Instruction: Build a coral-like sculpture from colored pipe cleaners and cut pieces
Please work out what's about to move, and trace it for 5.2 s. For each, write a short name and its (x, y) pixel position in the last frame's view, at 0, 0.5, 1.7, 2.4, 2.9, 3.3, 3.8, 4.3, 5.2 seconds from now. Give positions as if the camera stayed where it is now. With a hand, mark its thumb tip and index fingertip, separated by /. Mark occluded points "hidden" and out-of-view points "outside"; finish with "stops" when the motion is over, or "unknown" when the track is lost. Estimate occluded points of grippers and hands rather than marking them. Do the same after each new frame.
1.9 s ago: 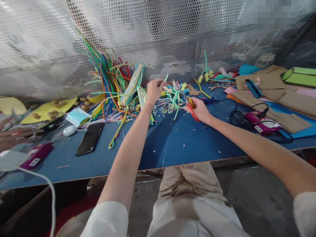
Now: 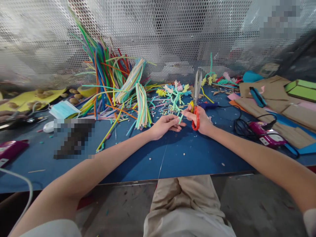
red and yellow handled scissors: (195, 103) (193, 105) (191, 107) (189, 108) (189, 108) (189, 107) (188, 108) (191, 107) (188, 106)
left hand: (182, 119)/(180, 122) (182, 120)/(182, 124) (182, 120)/(183, 122) (183, 121)/(181, 125) (183, 122)/(182, 126) (183, 122)/(184, 125) (184, 122)/(183, 127) (184, 123)/(184, 128) (185, 125)/(182, 132)
right hand: (182, 112)/(189, 111) (181, 114)/(189, 111) (180, 118)/(186, 114) (179, 118)/(185, 114) (179, 118)/(184, 114) (179, 118)/(184, 114) (179, 120)/(184, 115) (179, 118)/(186, 114) (178, 120)/(184, 116)

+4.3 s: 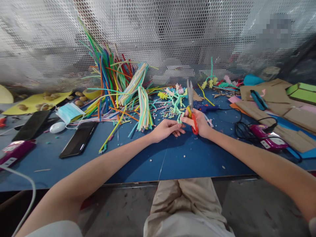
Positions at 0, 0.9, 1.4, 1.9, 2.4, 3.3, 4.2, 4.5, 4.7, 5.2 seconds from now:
red and yellow handled scissors: (192, 109) (188, 109) (188, 109) (189, 109) (191, 109) (188, 111) (192, 110) (196, 113) (192, 117) (193, 122)
short mint green pipe cleaner piece: (180, 120) (179, 122) (180, 123) (179, 122) (179, 121) (178, 121) (176, 119) (175, 115) (176, 116) (176, 118)
left hand: (185, 125)/(185, 130) (186, 127)/(183, 134) (185, 129)/(186, 128) (184, 125)/(184, 120) (183, 125)/(182, 117) (183, 125)/(182, 117) (181, 121)/(177, 120) (178, 118)/(176, 117) (178, 119)/(177, 119) (179, 120)/(177, 122)
right hand: (180, 120)/(187, 116) (179, 122)/(185, 118) (180, 121)/(186, 118) (180, 119)/(185, 117) (181, 119)/(186, 118) (180, 124)/(185, 120) (190, 118)/(198, 113) (195, 122)/(200, 115) (191, 127)/(198, 120) (188, 132)/(195, 127)

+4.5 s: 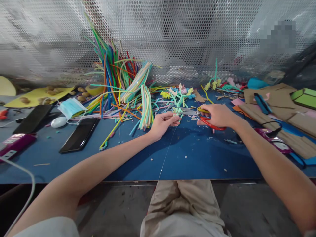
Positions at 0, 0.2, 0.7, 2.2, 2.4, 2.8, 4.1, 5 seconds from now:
red and yellow handled scissors: (198, 113) (195, 118) (195, 122) (194, 124) (196, 116) (194, 111) (183, 129) (189, 126)
short mint green pipe cleaner piece: (178, 115) (178, 116) (179, 117) (179, 118) (179, 118) (179, 119) (183, 120) (184, 119)
left hand: (181, 117)/(178, 117) (181, 118)/(179, 118) (182, 120)/(179, 122) (181, 118)/(178, 121) (181, 118)/(178, 119) (181, 117)/(177, 117) (183, 122)/(183, 113) (184, 125)/(181, 114)
right hand: (197, 123)/(203, 115) (193, 128)/(200, 121) (191, 132)/(197, 128) (195, 126)/(198, 126) (194, 120)/(199, 118) (188, 120)/(194, 114) (185, 123)/(184, 121) (188, 128)/(195, 126)

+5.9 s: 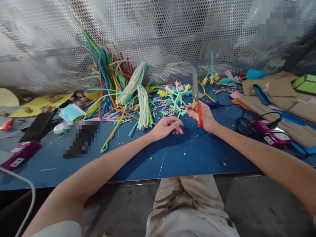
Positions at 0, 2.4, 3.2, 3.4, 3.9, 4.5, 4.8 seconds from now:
left hand: (183, 121)/(182, 126) (190, 114)/(186, 115) (163, 110)/(165, 110) (163, 112)/(165, 112) (164, 107)/(165, 107) (185, 113)/(182, 110) (185, 116)/(183, 111)

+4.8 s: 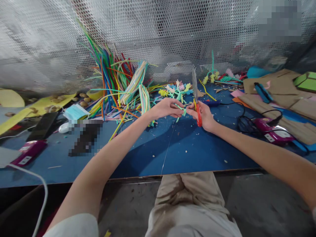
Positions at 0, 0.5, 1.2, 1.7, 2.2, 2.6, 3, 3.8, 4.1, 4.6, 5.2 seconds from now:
short mint green pipe cleaner piece: (179, 107) (179, 107) (179, 106) (180, 109) (181, 112) (180, 114) (180, 114) (180, 114) (180, 114) (180, 111) (180, 110)
left hand: (186, 114)/(184, 109) (188, 116)/(188, 109) (188, 115)/(187, 105) (191, 119)/(188, 112) (190, 118)/(188, 104) (189, 117)/(189, 106) (188, 116)/(188, 108) (189, 116)/(188, 108) (189, 117)/(189, 108) (185, 110)/(185, 111) (187, 114)/(188, 107)

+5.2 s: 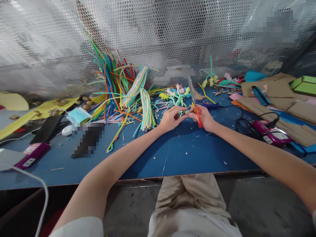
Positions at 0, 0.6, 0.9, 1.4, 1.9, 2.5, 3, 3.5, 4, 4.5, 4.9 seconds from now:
red and yellow handled scissors: (194, 104) (195, 103) (194, 103) (192, 104) (192, 105) (202, 94) (212, 98) (210, 97) (209, 98) (209, 96) (195, 115)
short mint green pipe cleaner piece: (187, 113) hidden hidden hidden hidden hidden hidden (196, 127) stops
short mint green pipe cleaner piece: (181, 113) (183, 115) (183, 116) (181, 118) (182, 116) (181, 123) (181, 126) (180, 127) (183, 131) (185, 132) (185, 132)
left hand: (187, 116)/(188, 110) (187, 118)/(190, 109) (187, 119)/(191, 111) (188, 119)/(188, 113) (186, 119)/(186, 112) (183, 128)/(182, 121) (181, 130)/(183, 124) (181, 132)/(184, 126) (182, 132)/(184, 126) (181, 132)/(186, 129) (182, 135)/(186, 133)
right hand: (186, 115)/(192, 112) (186, 114)/(192, 112) (186, 116)/(191, 112) (185, 116)/(190, 113) (185, 114)/(190, 113) (195, 102)/(202, 100) (209, 104)/(218, 97) (205, 103)/(215, 100) (204, 104)/(213, 102) (206, 107)/(213, 100) (199, 122)/(198, 115)

